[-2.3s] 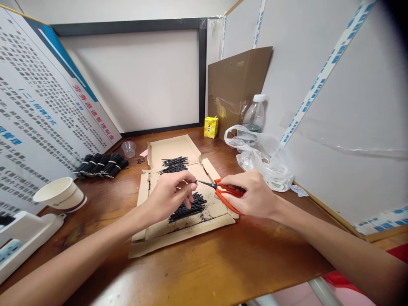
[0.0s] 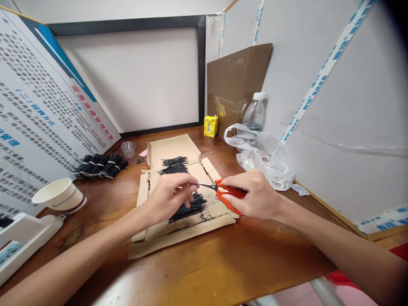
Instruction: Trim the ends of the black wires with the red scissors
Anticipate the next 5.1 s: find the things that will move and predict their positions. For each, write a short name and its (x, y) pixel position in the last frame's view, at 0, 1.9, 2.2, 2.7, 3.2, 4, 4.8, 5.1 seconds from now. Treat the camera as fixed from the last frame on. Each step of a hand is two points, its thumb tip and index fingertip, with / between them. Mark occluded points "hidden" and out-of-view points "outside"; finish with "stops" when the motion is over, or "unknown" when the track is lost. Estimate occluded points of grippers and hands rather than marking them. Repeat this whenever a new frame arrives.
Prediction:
left hand: (195, 186)/(197, 193) (180, 180)/(179, 186) (191, 197)/(189, 200) (189, 197)/(188, 200) (191, 188)/(191, 191) (192, 181)/(196, 185) (197, 188)/(193, 187) (196, 188)/(194, 188)

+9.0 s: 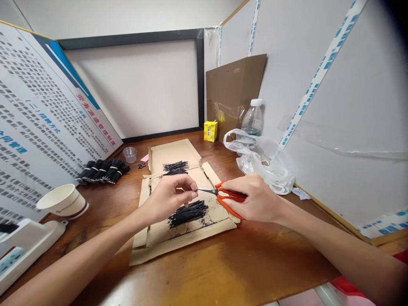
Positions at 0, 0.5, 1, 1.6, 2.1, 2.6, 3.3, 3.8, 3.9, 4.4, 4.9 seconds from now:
red-handled scissors: (224, 196) (224, 195) (225, 196) (225, 196) (225, 195) (224, 196) (224, 192) (223, 192) (224, 195) (225, 184) (228, 185)
short black wire: (192, 191) (192, 190) (192, 191) (193, 192) (193, 192) (193, 191) (191, 192) (191, 192) (191, 192) (183, 183) hidden
left hand: (198, 194)/(195, 194) (198, 193)/(194, 193) (198, 193)/(195, 194) (197, 195)/(196, 195) (198, 196)/(196, 195) (198, 195)/(196, 196) (195, 195)/(198, 197) (195, 194)/(197, 197) (196, 194)/(197, 197) (179, 181)/(183, 185) (180, 180)/(182, 183)
right hand: (222, 195)/(221, 196) (223, 194)/(220, 196) (224, 196)/(222, 196) (224, 196)/(224, 198) (226, 193)/(227, 198) (225, 196)/(222, 197) (224, 191)/(222, 193) (224, 191)/(221, 193) (222, 194)/(221, 197) (225, 185)/(227, 188) (227, 183)/(233, 185)

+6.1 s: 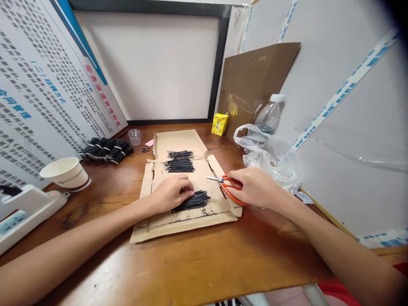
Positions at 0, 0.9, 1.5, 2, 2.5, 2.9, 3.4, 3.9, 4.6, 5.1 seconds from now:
red-handled scissors: (228, 184) (223, 188) (221, 194) (221, 194) (227, 183) (227, 183) (227, 183) (229, 185) (225, 190) (225, 192)
left hand: (193, 192)/(192, 196) (191, 183)/(197, 181) (193, 188)/(195, 191) (194, 188)/(195, 192) (185, 173)/(189, 175) (187, 179)/(190, 182) (195, 193)/(194, 194) (193, 182)/(195, 182) (196, 185)/(197, 188) (199, 185)/(199, 189)
right hand: (229, 185)/(235, 188) (216, 189)/(221, 192) (220, 195)/(217, 194) (220, 191)/(217, 194) (227, 181)/(225, 184) (227, 181)/(225, 184) (227, 181)/(228, 185) (230, 185)/(227, 184) (225, 192)/(221, 189) (224, 191)/(220, 191)

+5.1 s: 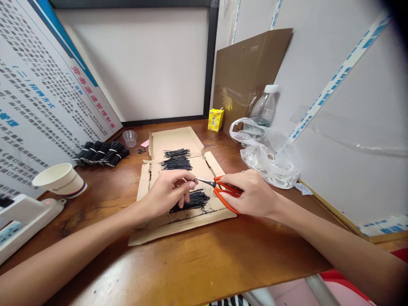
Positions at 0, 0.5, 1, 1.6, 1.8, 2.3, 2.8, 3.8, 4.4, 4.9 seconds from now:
red-handled scissors: (222, 189) (222, 190) (223, 189) (223, 190) (223, 189) (222, 190) (223, 188) (225, 181) stops
left hand: (195, 184)/(196, 188) (195, 185)/(196, 189) (196, 184)/(197, 188) (195, 184)/(198, 190) (194, 184)/(199, 188) (196, 183)/(198, 189) (195, 183)/(198, 190) (191, 180)/(193, 182) (186, 172)/(187, 175) (190, 173)/(189, 177)
right hand: (221, 189)/(217, 189) (221, 190)/(218, 191) (223, 188)/(219, 189) (223, 190)/(218, 189) (223, 188)/(224, 194) (222, 189)/(218, 190) (222, 188)/(220, 189) (225, 180)/(226, 186) (224, 180)/(223, 182) (223, 180)/(224, 183)

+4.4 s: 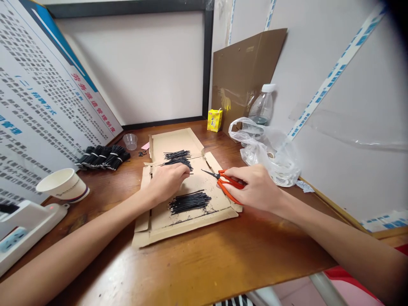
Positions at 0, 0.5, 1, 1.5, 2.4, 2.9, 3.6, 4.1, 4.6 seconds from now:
left hand: (187, 173)/(188, 176) (191, 174)/(190, 178) (193, 190)/(194, 194) (192, 193)/(196, 196) (201, 178)/(198, 179) stops

